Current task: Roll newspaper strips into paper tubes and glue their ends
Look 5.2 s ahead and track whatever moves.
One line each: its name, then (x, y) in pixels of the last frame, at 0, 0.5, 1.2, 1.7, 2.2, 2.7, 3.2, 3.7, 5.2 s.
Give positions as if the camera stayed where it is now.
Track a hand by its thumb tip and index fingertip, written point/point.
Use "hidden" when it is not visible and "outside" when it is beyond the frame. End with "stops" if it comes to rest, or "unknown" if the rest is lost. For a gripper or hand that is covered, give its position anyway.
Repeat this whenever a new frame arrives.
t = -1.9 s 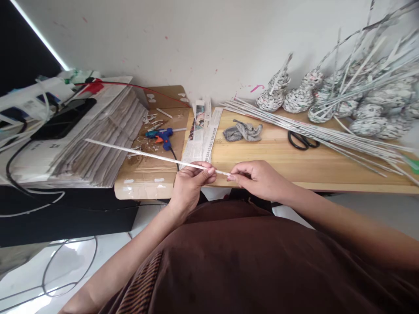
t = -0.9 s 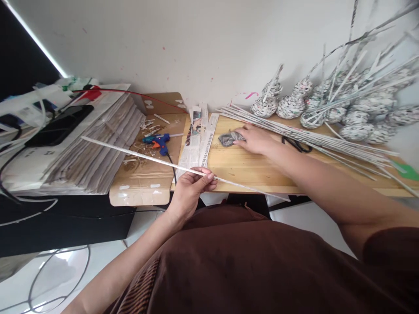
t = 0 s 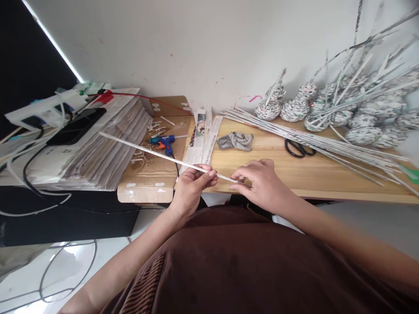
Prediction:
rolled newspaper tube: (195, 167) (190, 170) (189, 170) (189, 172) (195, 172) (197, 171) (201, 172) (203, 173) (204, 175)
left hand: (215, 172)/(210, 169) (219, 176)/(214, 172) (220, 178)/(216, 175) (219, 179)/(217, 176) (220, 179)/(217, 176) (215, 175)/(215, 172) (213, 172)/(214, 172) (216, 175)/(216, 174) (221, 179)/(218, 178)
right hand: (229, 187)/(233, 181) (230, 183)/(233, 183) (232, 183)/(234, 190) (230, 185)/(233, 190) (228, 184)/(229, 197) (228, 186)/(235, 194) (230, 182)/(234, 195) (224, 181)/(228, 195) (230, 188)/(232, 198)

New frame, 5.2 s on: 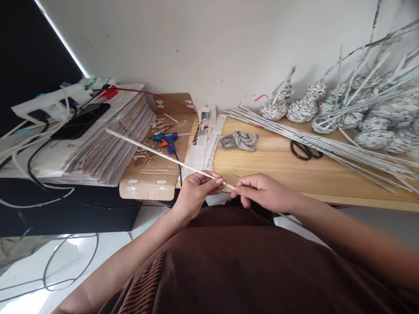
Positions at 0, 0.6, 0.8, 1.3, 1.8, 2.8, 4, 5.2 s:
rolled newspaper tube: (207, 174) (211, 178) (213, 177) (213, 176) (213, 177) (218, 177) stops
left hand: (224, 180)/(221, 178) (229, 184)/(226, 182) (221, 177)/(223, 177) (215, 172)/(216, 172) (220, 179)/(215, 174) (212, 172)/(210, 170) (213, 173)/(211, 173) (217, 177)/(216, 176)
right hand: (233, 189)/(235, 199) (232, 192)/(236, 200) (233, 189)/(238, 198) (232, 189)/(238, 198) (231, 191)/(238, 199) (245, 186)/(247, 201) (242, 185)/(244, 199) (229, 185)/(238, 195)

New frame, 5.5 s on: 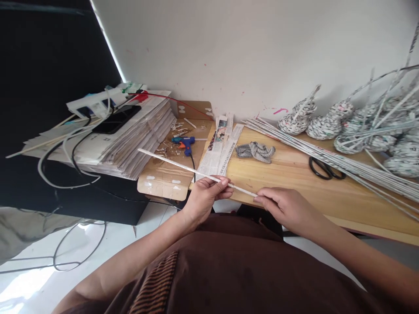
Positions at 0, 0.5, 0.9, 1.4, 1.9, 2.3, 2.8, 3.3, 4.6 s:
rolled newspaper tube: (236, 188) (239, 191) (238, 188) (238, 190) (238, 193) (239, 191) (243, 195) (246, 199) (248, 196)
left hand: (230, 180)/(228, 182) (231, 181)/(233, 183) (227, 176)/(227, 181) (230, 181)/(227, 182) (236, 188)/(235, 190) (236, 187)/(235, 188) (233, 186)/(233, 186) stops
right hand: (256, 198)/(256, 205) (254, 195)/(255, 212) (245, 194)/(246, 200) (245, 196)/(247, 203) (239, 194)/(242, 205) (240, 195)/(242, 202) (244, 196)/(247, 208) (246, 196)/(247, 212) (243, 198)/(249, 205)

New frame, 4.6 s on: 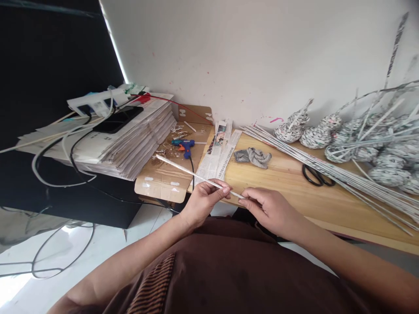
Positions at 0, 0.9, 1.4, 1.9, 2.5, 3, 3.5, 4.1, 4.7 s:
rolled newspaper tube: (246, 200) (253, 207) (252, 202) (255, 207) (257, 208) (261, 213) stops

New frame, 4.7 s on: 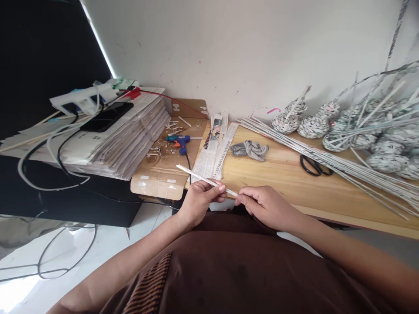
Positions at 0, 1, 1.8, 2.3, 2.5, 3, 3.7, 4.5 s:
rolled newspaper tube: (258, 205) (264, 212) (265, 151) (265, 141) (263, 144) (260, 152) (273, 149) (269, 148)
left hand: (226, 185)/(223, 187) (225, 182)/(223, 185) (224, 134)/(221, 139) (228, 125)/(226, 129) (228, 131)/(227, 135) (230, 135)/(228, 138) (234, 139)/(233, 140) (229, 133)/(228, 136)
right hand: (237, 196)/(239, 207) (237, 191)/(239, 207) (251, 149)/(246, 144) (247, 138)/(246, 144) (246, 141)/(245, 147) (246, 148)/(247, 155) (248, 148)/(249, 154) (245, 142)/(246, 151)

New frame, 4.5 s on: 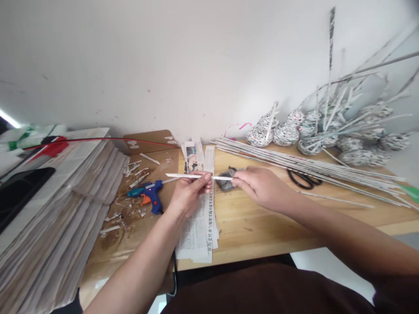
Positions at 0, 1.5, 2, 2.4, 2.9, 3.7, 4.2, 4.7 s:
rolled newspaper tube: (266, 185) (254, 204) (256, 207) (257, 211) (257, 209) (255, 195) (252, 192) (252, 202)
right hand: (234, 181)/(237, 188) (219, 183)/(229, 198) (217, 179)/(225, 194) (215, 180)/(219, 195) (215, 186)/(221, 195) (224, 187)/(228, 191) (221, 185)/(223, 189) (215, 184)/(220, 192)

